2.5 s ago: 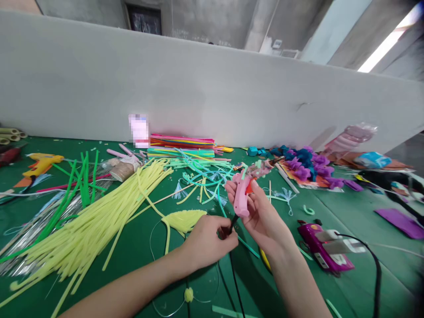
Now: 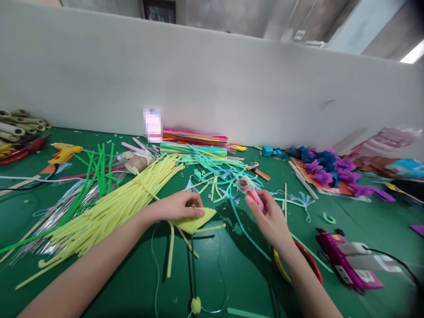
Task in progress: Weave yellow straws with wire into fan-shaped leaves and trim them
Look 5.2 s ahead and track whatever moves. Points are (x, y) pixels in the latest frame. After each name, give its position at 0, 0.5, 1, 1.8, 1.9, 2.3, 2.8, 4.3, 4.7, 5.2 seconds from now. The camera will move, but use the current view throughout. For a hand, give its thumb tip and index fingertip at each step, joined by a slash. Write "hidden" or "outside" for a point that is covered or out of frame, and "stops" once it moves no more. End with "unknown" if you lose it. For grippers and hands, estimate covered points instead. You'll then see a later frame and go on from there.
pink hot glue gun: (250, 190) (251, 193) (248, 194) (248, 194) (246, 194) (277, 190) (288, 204) stops
yellow woven leaf on wire stem: (193, 220) (192, 218) (192, 219) (192, 219) (191, 218) (190, 218) (183, 217) (187, 220) (188, 221) (188, 224)
left hand: (207, 214)/(201, 213) (207, 212)/(204, 212) (207, 212)/(202, 213) (206, 213)/(202, 213) (206, 213)/(201, 212) (205, 212)/(199, 212) (202, 210)/(197, 212) (199, 233)/(198, 216) (201, 234)/(198, 218) (212, 218)/(206, 226)
right hand: (246, 200)/(251, 200) (249, 205)/(257, 195) (247, 206)/(254, 195) (246, 207)/(254, 196) (246, 207)/(254, 196) (268, 197)/(277, 196) (237, 211)/(237, 206) (221, 210)/(213, 212) (214, 215)/(212, 215) (215, 210)/(214, 211)

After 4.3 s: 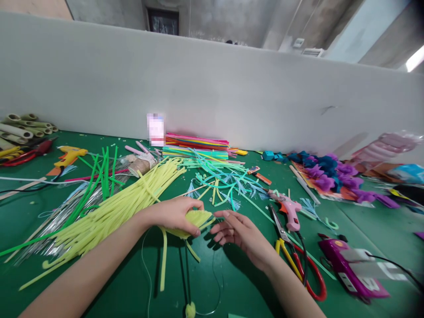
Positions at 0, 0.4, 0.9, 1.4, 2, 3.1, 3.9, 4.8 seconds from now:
left hand: (201, 236)/(199, 220) (203, 238)/(200, 221) (214, 222)/(207, 229) (213, 220)/(206, 228) (214, 221)/(209, 231) (212, 221)/(206, 233) (208, 219)/(202, 222) (208, 220)/(202, 223)
right hand: (223, 214)/(215, 216) (215, 218)/(213, 218) (217, 214)/(216, 215) (217, 225)/(214, 220) (218, 217)/(216, 217) stops

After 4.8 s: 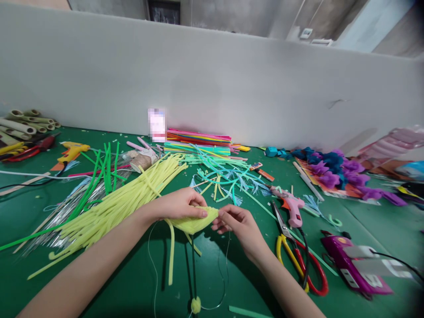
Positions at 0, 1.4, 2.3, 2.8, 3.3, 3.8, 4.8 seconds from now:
right hand: (219, 211)/(217, 217) (229, 205)/(229, 210) (225, 217)/(218, 215) (230, 216)/(225, 213) (225, 218)/(219, 218) (225, 223)/(222, 223) (220, 222)/(217, 222)

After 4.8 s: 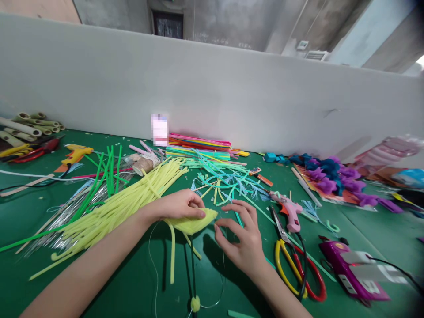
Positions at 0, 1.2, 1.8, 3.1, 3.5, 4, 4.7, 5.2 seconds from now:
yellow woven leaf on wire stem: (192, 222) (192, 223) (192, 223) (160, 175) (172, 197) (179, 210) (168, 202) (159, 194)
left hand: (209, 217)/(203, 218) (208, 230)/(205, 219) (207, 232)/(200, 227) (171, 152)/(170, 156) (170, 170)/(175, 176) (195, 214)/(197, 213) (187, 201)/(188, 200) (175, 192)/(177, 191)
right hand: (220, 225)/(217, 225) (219, 222)/(216, 216) (219, 214)/(215, 222) (230, 207)/(218, 209) (201, 211)/(195, 202) (217, 202)/(216, 191) (200, 223)/(191, 220) (198, 226)/(188, 216)

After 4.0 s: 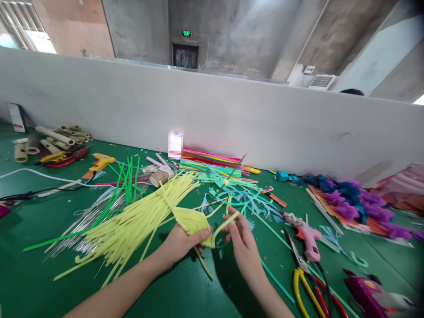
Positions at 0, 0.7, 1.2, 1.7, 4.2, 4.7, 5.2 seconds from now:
pink hot glue gun: (309, 235) (309, 235) (309, 235) (309, 235) (308, 232) (298, 228) (270, 224)
yellow woven leaf on wire stem: (193, 224) (184, 216) (176, 207) (178, 209) stops
left hand: (210, 230)/(210, 230) (202, 216)/(202, 215) (191, 206)/(192, 205) (193, 207)/(194, 207) (183, 203)/(182, 223) (192, 212)/(193, 225) (190, 212)/(190, 210)
right hand: (231, 220)/(229, 208) (214, 240)/(206, 236) (212, 243)/(203, 232) (232, 223)/(227, 218) (294, 227)/(312, 247) (290, 224)/(309, 237) unknown

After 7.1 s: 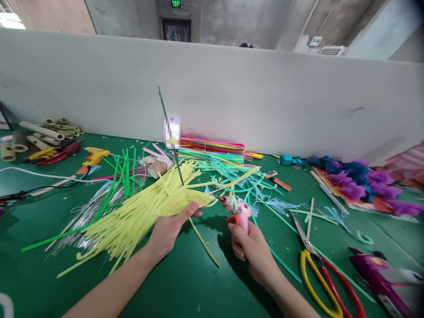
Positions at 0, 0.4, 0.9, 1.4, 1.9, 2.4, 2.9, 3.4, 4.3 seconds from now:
pink hot glue gun: (240, 211) (241, 212) (241, 211) (240, 211) (242, 211) (251, 207) (300, 212) (302, 215) (302, 215)
yellow woven leaf on wire stem: (186, 200) (186, 200) (186, 200) (186, 199) (185, 200) (185, 199) (188, 204) (195, 213) (191, 205)
left hand: (196, 205)/(198, 204) (196, 204)/(197, 203) (196, 204)/(198, 203) (196, 204)/(198, 201) (196, 203)/(196, 200) (196, 203)/(198, 202) (196, 204)/(198, 202) (206, 213)/(210, 213) (199, 205)/(200, 204)
right hand: (229, 222)/(228, 223) (229, 222)/(229, 223) (229, 222)/(228, 221) (229, 221)/(228, 221) (231, 220)/(229, 219) (238, 214)/(237, 215) (297, 205)/(318, 213) (255, 219)/(252, 218) (244, 230)/(237, 228)

